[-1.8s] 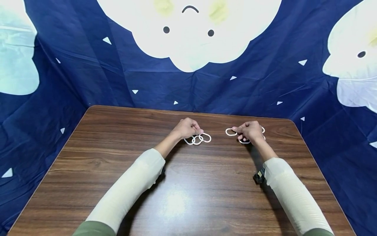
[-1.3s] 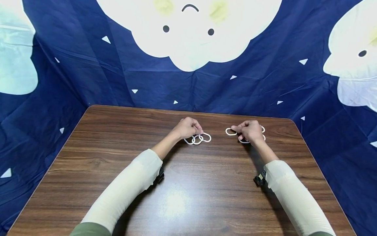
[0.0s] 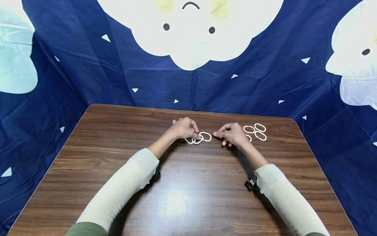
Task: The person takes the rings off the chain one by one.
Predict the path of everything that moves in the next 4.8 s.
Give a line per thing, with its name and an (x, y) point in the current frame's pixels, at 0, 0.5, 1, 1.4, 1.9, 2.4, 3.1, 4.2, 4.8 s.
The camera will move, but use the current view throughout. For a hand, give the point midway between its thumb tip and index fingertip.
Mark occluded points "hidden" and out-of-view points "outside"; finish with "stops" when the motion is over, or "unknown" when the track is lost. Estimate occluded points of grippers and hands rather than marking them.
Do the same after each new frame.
white plastic ring: (206, 136) (205, 137) (207, 136) (208, 134) (209, 133) (209, 130) (209, 128) (205, 127) (206, 127)
white plastic ring: (197, 140) (197, 139) (198, 139) (199, 137) (199, 136) (200, 132) stops
right hand: (211, 135) (203, 136) (205, 135) (207, 133) (207, 132) (208, 129) (208, 127) (203, 126) (204, 127)

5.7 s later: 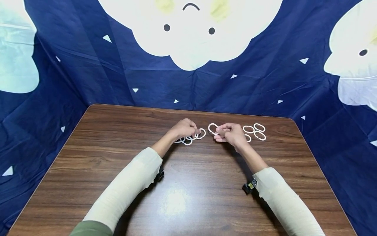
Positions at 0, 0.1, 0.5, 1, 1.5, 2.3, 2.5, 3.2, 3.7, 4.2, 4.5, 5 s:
left hand: (193, 134) (193, 134) (195, 134) (196, 135) (199, 134) (193, 127) (190, 128) (185, 131) (183, 134) stops
right hand: (212, 130) (212, 131) (214, 133) (217, 134) (218, 132) (218, 132) (218, 134) (214, 137) (207, 138) (203, 137) stops

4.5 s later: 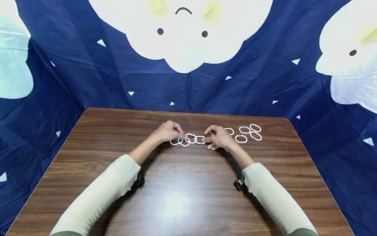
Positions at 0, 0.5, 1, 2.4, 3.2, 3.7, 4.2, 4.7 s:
white plastic ring: (200, 140) (201, 140) (201, 140) (198, 136) (193, 132) (193, 132) (195, 127) (199, 130)
right hand: (199, 138) (198, 140) (199, 140) (197, 136) (191, 133) (190, 132) (193, 129) (197, 131)

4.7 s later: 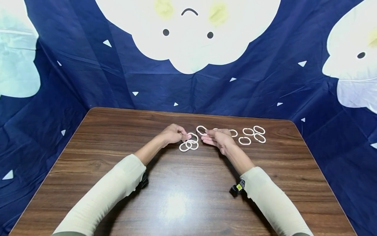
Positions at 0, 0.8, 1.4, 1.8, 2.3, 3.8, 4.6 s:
white plastic ring: (202, 130) (212, 138) (218, 142) (220, 142) (222, 143) stops
right hand: (201, 132) (211, 138) (217, 142) (220, 143) (222, 144) (224, 142) (208, 136)

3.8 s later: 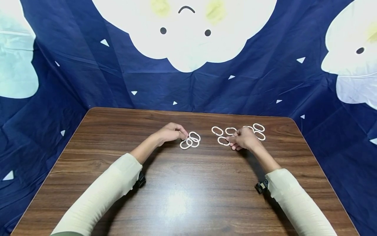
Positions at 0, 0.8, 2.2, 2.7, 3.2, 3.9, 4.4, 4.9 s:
white plastic ring: (194, 136) (195, 137) (195, 138) (195, 138) (197, 139) (200, 133) (201, 130) (200, 127)
right hand: (224, 140) (207, 135) (185, 133) (185, 135) (190, 135) (197, 130) stops

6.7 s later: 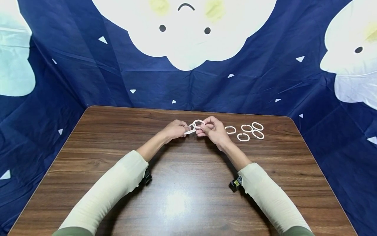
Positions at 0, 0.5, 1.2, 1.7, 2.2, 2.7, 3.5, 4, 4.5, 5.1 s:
white plastic ring: (199, 125) (202, 123) (205, 132) (207, 136) (205, 137) (204, 138) (204, 138) (204, 138) hidden hidden
right hand: (196, 126) (201, 123) (202, 132) (204, 135) (204, 137) (204, 137) (198, 135) (190, 136) stops

